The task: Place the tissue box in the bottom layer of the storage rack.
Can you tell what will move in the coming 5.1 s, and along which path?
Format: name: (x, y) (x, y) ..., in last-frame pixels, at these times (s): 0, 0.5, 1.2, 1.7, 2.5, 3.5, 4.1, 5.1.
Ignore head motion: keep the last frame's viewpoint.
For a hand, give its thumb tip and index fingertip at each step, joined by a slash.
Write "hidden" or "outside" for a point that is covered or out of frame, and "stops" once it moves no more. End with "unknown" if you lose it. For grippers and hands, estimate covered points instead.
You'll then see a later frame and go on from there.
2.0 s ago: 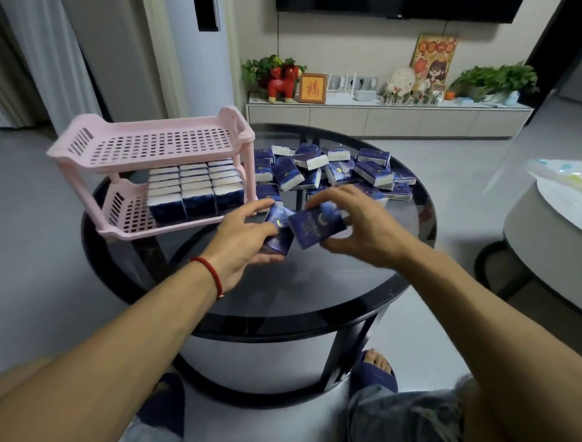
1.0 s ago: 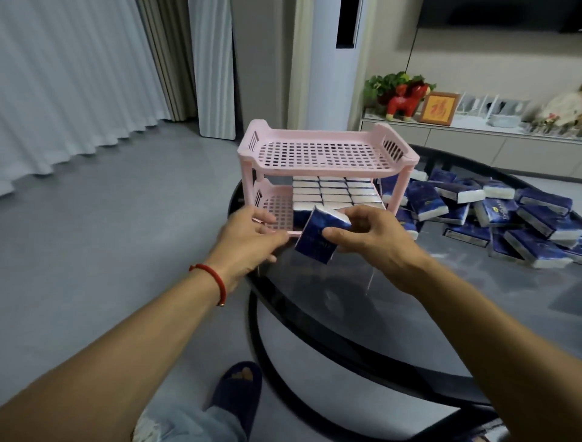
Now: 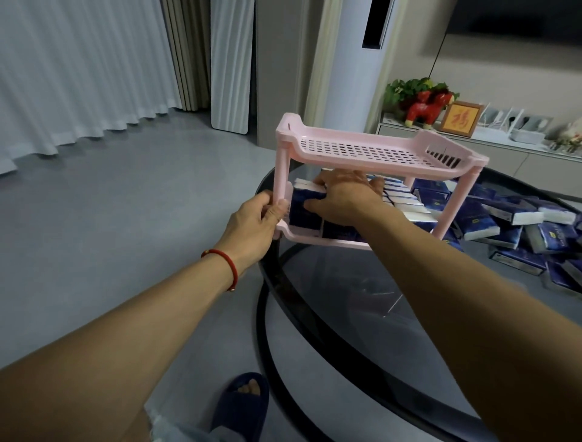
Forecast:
blue tissue pack: (309, 191) (303, 188) (305, 183) (305, 181) (305, 179) hidden hidden hidden
blue tissue pack: (306, 208) (304, 207) (305, 196) stops
blue tissue pack: (451, 242) (451, 242) (451, 242) (451, 242) (451, 242) (451, 242) (456, 263) (463, 294)
left hand: (286, 195)/(287, 207) (284, 197)/(286, 198) (286, 201)/(286, 205) (285, 201)/(286, 203) (284, 201)/(284, 205) (385, 269)/(386, 254) (443, 290)/(448, 267) (454, 306)/(444, 277)
right hand: (306, 201)/(315, 182) (307, 203)/(307, 212) (307, 197)/(308, 180) (310, 198)/(303, 201) (308, 212)/(301, 196) (448, 275)/(446, 243) (457, 276)/(460, 269) outside

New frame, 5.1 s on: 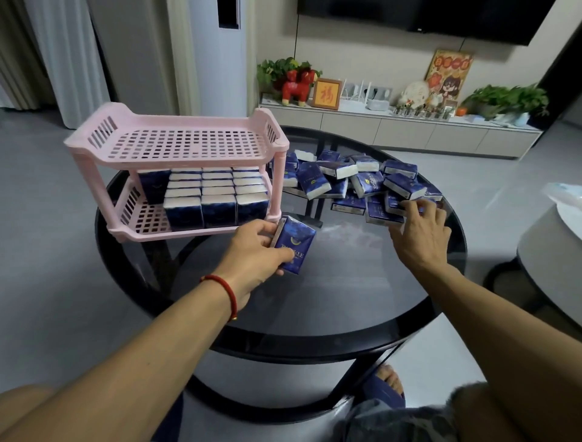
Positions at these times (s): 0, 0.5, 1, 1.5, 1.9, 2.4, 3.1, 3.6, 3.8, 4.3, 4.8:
blue tissue pack: (294, 243) (297, 241) (297, 249) (274, 241) (260, 239) (254, 250) (244, 250) (223, 242) (212, 238) (135, 169) (151, 173)
blue tissue pack: (414, 211) (404, 214) (341, 253) (301, 252) (281, 250) (266, 254) (246, 268) (221, 264) (209, 260) (134, 191) (154, 193)
left hand: (292, 255)/(284, 234) (296, 252)/(287, 230) (293, 260)/(295, 218) (271, 257)/(277, 222) (274, 263)/(261, 221) (283, 276)/(262, 225) (236, 282)/(220, 243) (123, 203)/(119, 206) (114, 195)/(120, 204) (101, 186)/(112, 201) (105, 186)/(114, 199)
right hand: (394, 228)/(406, 206) (403, 227)/(410, 209) (343, 215)/(332, 231) (298, 224)/(302, 228) (304, 221)/(295, 230) (274, 234)/(275, 241) (255, 268)/(251, 236) (227, 260)/(232, 237) (214, 256)/(221, 234) (137, 184)/(151, 167) (162, 188)/(165, 162)

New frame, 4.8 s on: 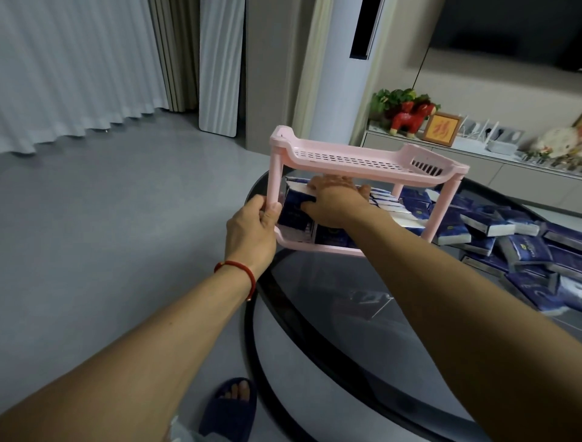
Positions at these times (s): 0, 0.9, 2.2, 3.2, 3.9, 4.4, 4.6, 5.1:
blue tissue pack: (535, 293) (535, 293) (528, 296) (481, 336) (428, 312) (419, 302) (405, 299) (373, 283)
blue tissue pack: (568, 292) (568, 292) (568, 292) (535, 302) (451, 307) (396, 315) (389, 315) (361, 301)
left hand: (275, 198)/(274, 210) (277, 201)/(275, 211) (421, 303)/(423, 293) (456, 356)/(464, 330) (436, 340)/(444, 292) (412, 345)/(401, 292) (402, 339)/(387, 290) (287, 226)/(257, 207)
right hand: (307, 206)/(311, 181) (287, 232)/(292, 221) (533, 302)/(528, 293) (540, 307)/(538, 293) (481, 312)/(469, 296) (401, 323)/(409, 284) (395, 335)/(390, 274) (367, 310)/(370, 264)

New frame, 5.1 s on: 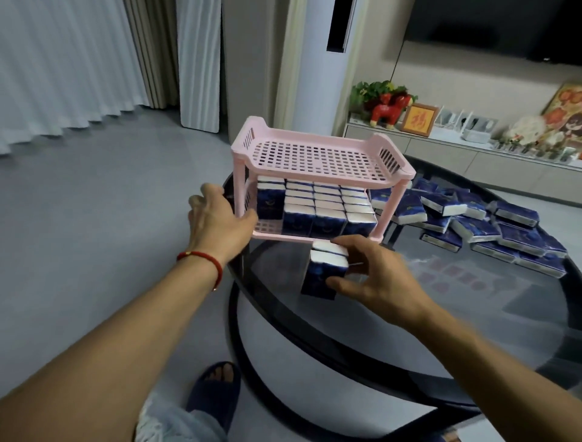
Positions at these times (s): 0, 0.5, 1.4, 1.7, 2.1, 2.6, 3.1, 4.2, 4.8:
blue tissue pack: (329, 256) (272, 186) (271, 184) (271, 191) (271, 191) (271, 191) (271, 191) (271, 191) hidden
blue tissue pack: (324, 275) (266, 204) (268, 206) (264, 205) (262, 205) (267, 209) (271, 214) (271, 214) hidden
blue tissue pack: (441, 240) (441, 240) (441, 240) (441, 240) (441, 240) (441, 240) (441, 240) (430, 234) (284, 216)
left hand: (254, 209)/(226, 193) (242, 188)/(248, 194) (247, 183)/(248, 194) (246, 183)/(248, 194) (243, 180)/(244, 194) (246, 181)/(248, 193) (245, 192)/(247, 200) (272, 240)/(265, 246) (249, 206)/(249, 208)
right hand: (327, 282)/(330, 241) (269, 210)/(275, 177) (270, 216)/(277, 223) (259, 219)/(264, 207) (268, 215)/(251, 190) (271, 217)/(275, 221) (310, 262)/(310, 259) (455, 220)/(440, 229) (298, 216)/(292, 201)

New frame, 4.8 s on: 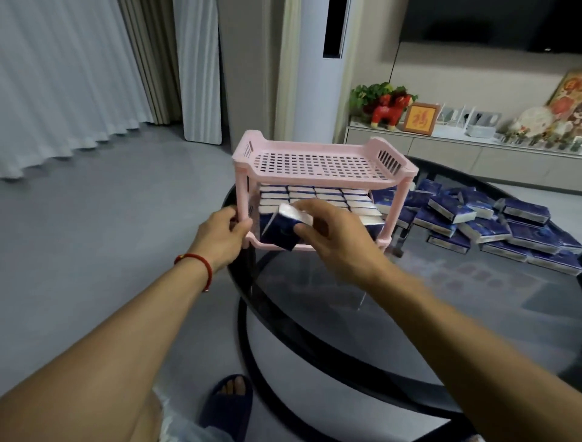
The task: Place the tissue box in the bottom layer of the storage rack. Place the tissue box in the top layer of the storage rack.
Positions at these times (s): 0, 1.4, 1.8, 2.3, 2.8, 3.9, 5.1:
blue tissue pack: (483, 230) (483, 230) (483, 230) (483, 230) hidden (389, 255) (402, 254)
blue tissue pack: (448, 242) (448, 242) (448, 242) (448, 242) (448, 242) (430, 220) (403, 274)
left hand: (251, 218)/(251, 220) (284, 245)/(274, 201) (279, 238)/(269, 200) (263, 250)/(251, 242) (421, 265)/(423, 262) (398, 260)/(392, 240) (402, 290)/(410, 250)
right hand: (299, 225)/(292, 211) (302, 254)/(298, 207) (288, 254)/(274, 213) (362, 267)/(352, 255) (462, 232)/(460, 192) (437, 238)/(436, 208) (416, 272)/(415, 238)

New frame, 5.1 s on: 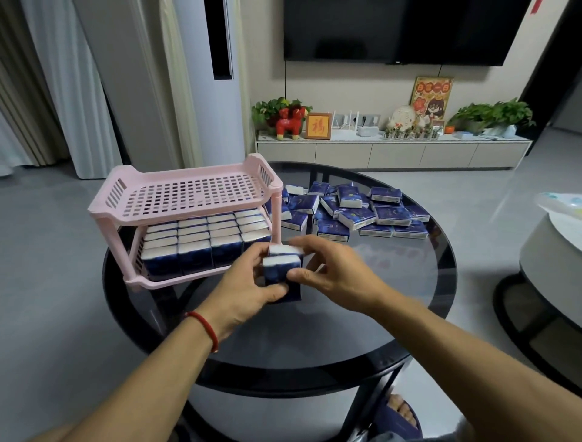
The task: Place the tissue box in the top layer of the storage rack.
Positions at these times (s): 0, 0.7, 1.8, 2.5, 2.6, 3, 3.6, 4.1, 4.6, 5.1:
blue tissue pack: (286, 257) (262, 241) (237, 156) stops
blue tissue pack: (282, 276) (271, 256) (241, 166) stops
blue tissue pack: (356, 218) (356, 218) (356, 218) (358, 213) (353, 215) (356, 218) (325, 258) (318, 259) (292, 259) (293, 268)
blue tissue pack: (392, 215) (392, 215) (392, 215) (392, 215) (392, 215) (392, 215) (392, 215) (376, 223) (311, 265) (295, 284)
left hand: (285, 290)/(286, 252) (271, 260)/(266, 228) (241, 174)/(239, 147) (228, 163)/(206, 114) (225, 151)/(219, 112) (319, 250)/(328, 231) (325, 270)/(314, 245) (318, 264)/(314, 234) (311, 283)/(303, 242) (300, 296)/(291, 249)
right hand: (290, 271)/(287, 241) (294, 245)/(286, 227) (298, 236)/(292, 223) (341, 225)/(342, 210) (349, 226)/(348, 202) (363, 216)/(357, 208) (385, 233)/(394, 208) (370, 235)/(383, 214) (312, 278)/(312, 225) (301, 284)/(297, 255)

